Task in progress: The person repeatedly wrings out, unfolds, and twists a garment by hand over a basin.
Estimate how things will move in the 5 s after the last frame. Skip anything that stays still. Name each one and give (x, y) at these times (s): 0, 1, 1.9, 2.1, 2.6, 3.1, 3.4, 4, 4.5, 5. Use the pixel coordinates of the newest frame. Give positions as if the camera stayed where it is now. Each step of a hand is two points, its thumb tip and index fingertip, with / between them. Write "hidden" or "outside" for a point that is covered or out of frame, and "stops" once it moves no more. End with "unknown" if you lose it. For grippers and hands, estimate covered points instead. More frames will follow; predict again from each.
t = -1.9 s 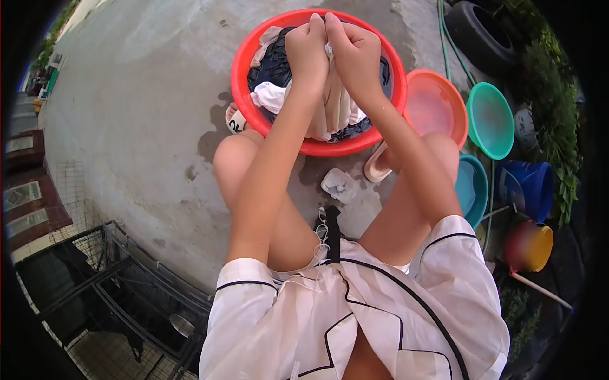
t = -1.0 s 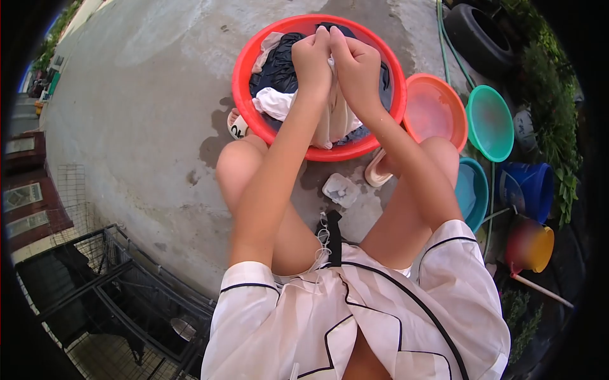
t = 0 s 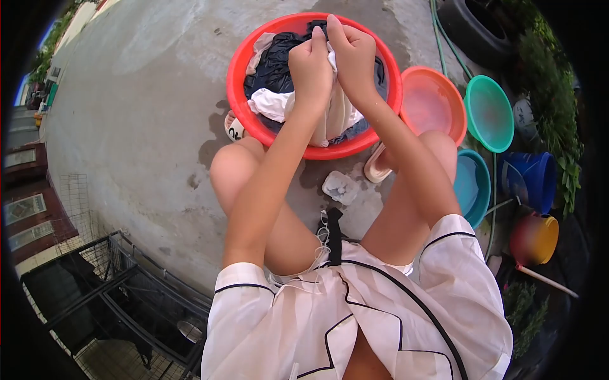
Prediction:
white garment: (337, 108) (344, 107) (325, 110) (329, 109) (327, 109) (337, 108) (340, 106) (337, 107) (321, 110) (338, 109)
left hand: (316, 30)/(330, 59) (330, 40)/(341, 60) (304, 29)/(319, 54) (310, 29)/(326, 53) (301, 26)/(317, 50) (322, 35)/(334, 58) (326, 36)/(337, 59) (321, 33)/(335, 56) (302, 26)/(315, 47) (321, 38)/(334, 58)
right hand: (331, 21)/(332, 48) (339, 18)/(340, 47) (311, 34)/(316, 60) (322, 24)/(327, 52) (311, 33)/(317, 57) (332, 20)/(334, 46) (329, 14)/(329, 40) (331, 19)/(328, 43) (309, 39)/(316, 64) (332, 16)/(333, 43)

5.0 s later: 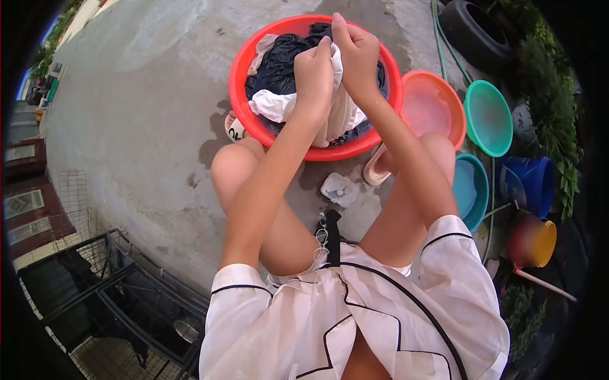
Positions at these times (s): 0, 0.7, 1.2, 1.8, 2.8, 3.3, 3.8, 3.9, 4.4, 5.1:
white garment: (340, 110) (341, 107) (332, 110) (344, 107) (338, 108) (331, 109) (331, 109) (345, 107) (323, 111) (319, 112)
left hand: (325, 40)/(337, 60) (329, 35)/(339, 61) (317, 29)/(332, 51) (335, 37)/(341, 66) (324, 33)/(336, 57) (314, 29)/(328, 53) (316, 31)/(329, 46) (334, 40)/(343, 57) (306, 27)/(320, 49) (299, 30)/(312, 51)
right hand: (336, 18)/(337, 45) (336, 15)/(338, 44) (328, 28)/(329, 53) (339, 19)/(338, 45) (333, 19)/(332, 45) (327, 28)/(327, 52) (324, 28)/(328, 55) (342, 18)/(343, 46) (313, 43)/(316, 67) (310, 43)/(315, 64)

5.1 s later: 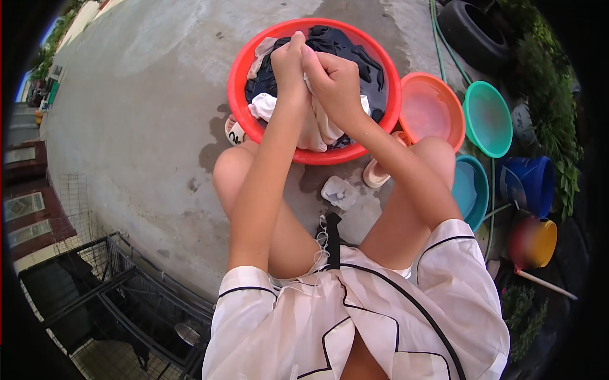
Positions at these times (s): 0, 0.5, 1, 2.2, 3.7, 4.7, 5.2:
white garment: (318, 117) (341, 112) (321, 117) (338, 114) (339, 112) (343, 111) (321, 117)
left hand: (297, 35)/(310, 56) (327, 43)/(338, 70) (299, 34)/(313, 51) (322, 40)/(330, 64) (330, 41)/(336, 63) (330, 39)/(338, 69) (298, 31)/(313, 53)
right hand: (308, 49)/(313, 69) (332, 26)/(331, 50) (314, 44)/(316, 66) (332, 29)/(332, 54) (341, 23)/(338, 47) (337, 23)/(335, 49) (312, 45)/(316, 69)

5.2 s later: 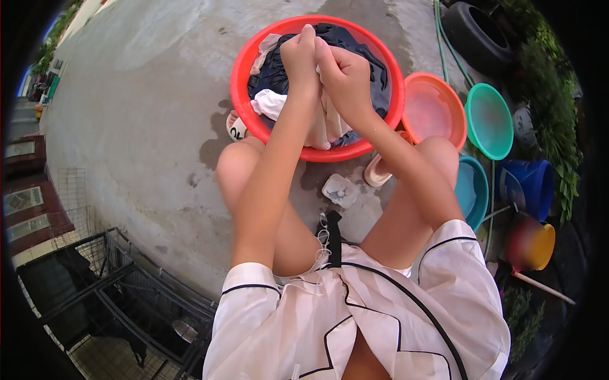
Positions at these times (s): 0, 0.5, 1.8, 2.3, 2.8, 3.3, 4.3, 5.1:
white garment: (327, 114) (344, 109) (326, 113) (347, 109) (333, 114) (340, 112) stops
left hand: (307, 27)/(321, 50) (330, 34)/(338, 62) (311, 29)/(321, 42) (336, 40)/(345, 65) (313, 30)/(325, 52) (328, 34)/(339, 60) (322, 32)/(339, 56) (321, 31)/(338, 51)
right hand: (321, 41)/(324, 65) (342, 23)/(341, 51) (322, 39)/(324, 64) (342, 24)/(343, 51) (328, 35)/(325, 58) (338, 27)/(337, 53) (334, 28)/(332, 55) (335, 30)/(332, 58)

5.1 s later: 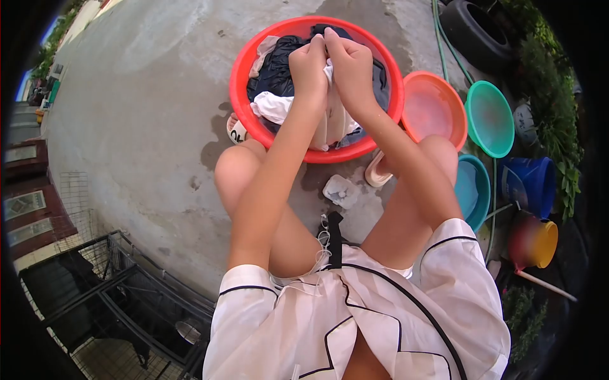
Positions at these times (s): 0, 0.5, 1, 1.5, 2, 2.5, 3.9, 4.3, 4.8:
white garment: (334, 113) (338, 112) (335, 113) (333, 113) (348, 111) (320, 118) (330, 114) (324, 116) (344, 110)
left hand: (316, 33)/(333, 53) (322, 36)/(336, 60) (314, 31)/(330, 56) (316, 33)/(327, 57) (333, 39)/(343, 66) (304, 32)/(317, 54) (316, 33)/(331, 56) (305, 30)/(320, 50) (335, 44)/(343, 68)
right hand: (329, 32)/(328, 60) (333, 28)/(330, 53) (330, 30)/(330, 58) (327, 32)/(326, 60) (348, 23)/(347, 53) (312, 47)/(317, 73) (327, 35)/(329, 65) (319, 41)/(321, 67) (340, 20)/(337, 48)

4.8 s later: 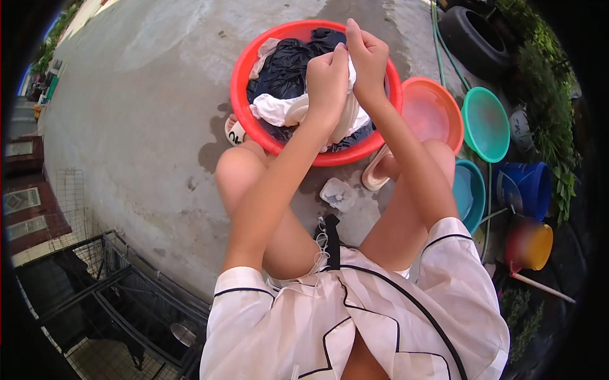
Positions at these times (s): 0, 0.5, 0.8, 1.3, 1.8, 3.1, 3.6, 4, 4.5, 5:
white garment: (348, 113) (334, 117) (344, 114) (334, 115) (349, 115) (340, 116) (319, 111) (313, 91) (332, 112) (336, 113)
left hand: (341, 48)/(348, 72) (322, 34)/(332, 59) (331, 40)/(341, 67) (321, 37)/(331, 59) (342, 45)/(347, 70) (371, 75)/(353, 83) (325, 50)/(324, 76) (268, 25)/(281, 49) (320, 31)/(335, 55) (316, 38)/(333, 55)
right hand: (348, 25)/(343, 53) (332, 41)/(332, 66) (343, 34)/(341, 59) (332, 39)/(329, 67) (354, 29)/(348, 56) (359, 28)/(368, 56) (336, 105)/(335, 90) (365, 64)/(359, 61) (328, 74)/(333, 67) (329, 36)/(325, 57)

